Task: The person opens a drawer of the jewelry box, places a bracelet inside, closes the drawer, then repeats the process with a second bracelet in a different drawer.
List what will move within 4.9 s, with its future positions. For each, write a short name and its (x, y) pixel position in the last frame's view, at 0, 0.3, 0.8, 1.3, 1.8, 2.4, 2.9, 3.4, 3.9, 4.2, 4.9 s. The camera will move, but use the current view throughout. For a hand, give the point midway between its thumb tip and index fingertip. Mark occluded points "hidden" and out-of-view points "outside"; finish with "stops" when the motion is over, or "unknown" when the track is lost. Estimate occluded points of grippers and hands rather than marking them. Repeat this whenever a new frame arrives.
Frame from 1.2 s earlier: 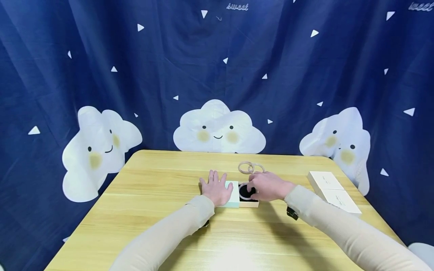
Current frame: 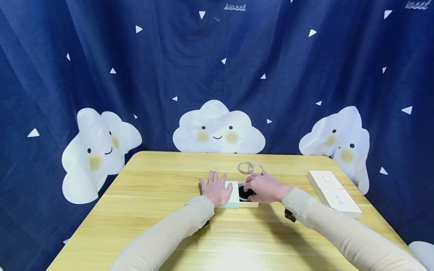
right hand: (248, 198) (247, 194) (248, 191) (252, 194) (252, 194) (252, 193) (252, 194) (251, 193) (245, 193) (244, 192) (241, 192)

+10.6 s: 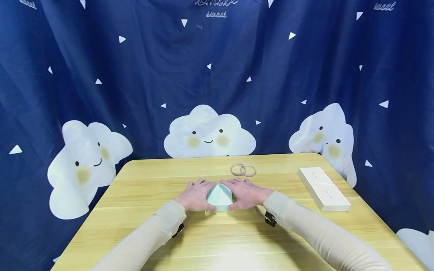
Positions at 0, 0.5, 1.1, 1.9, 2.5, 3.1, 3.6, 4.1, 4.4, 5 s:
mint green jewelry box with drawer: (220, 197) (219, 197) (207, 195) (189, 192) (176, 190) (172, 190) (171, 193) stops
left hand: (216, 197) (215, 197) (203, 194) (185, 191) (172, 190) (167, 191) (166, 193) (164, 196) stops
right hand: (222, 196) (221, 195) (209, 193) (191, 191) (178, 190) (174, 190) (173, 192) stops

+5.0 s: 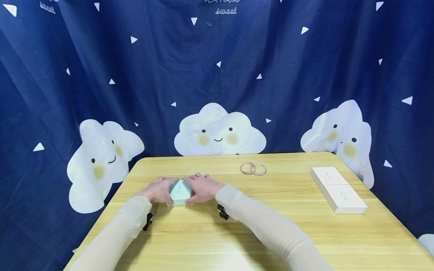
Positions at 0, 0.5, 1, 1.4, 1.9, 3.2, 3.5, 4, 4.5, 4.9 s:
left hand: (174, 193) (174, 192) (179, 186) (181, 178) stops
right hand: (181, 191) (181, 190) (186, 190) (195, 190) unknown

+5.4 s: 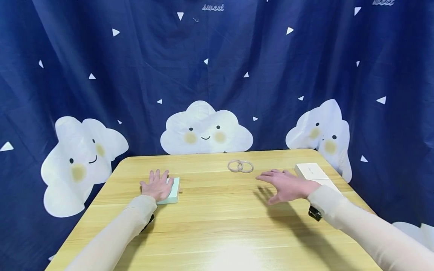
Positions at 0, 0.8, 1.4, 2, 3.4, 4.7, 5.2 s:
right hand: (261, 191) (286, 187) (299, 186) (308, 187) (312, 191) (317, 194) (317, 194)

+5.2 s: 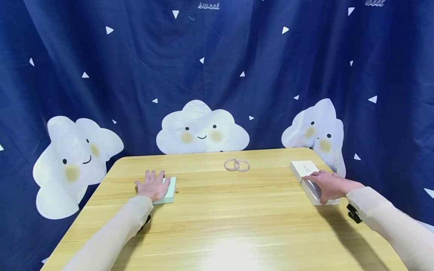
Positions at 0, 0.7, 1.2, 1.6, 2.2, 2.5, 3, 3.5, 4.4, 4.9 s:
white jewelry box: (320, 191) (316, 189) (306, 186) (297, 183) (282, 180) (274, 180) (264, 180) (253, 180) (238, 181) (233, 183)
right hand: (312, 192) (308, 189) (298, 187) (288, 183) (273, 180) (265, 180) (253, 181) (242, 182) (227, 183) (223, 184)

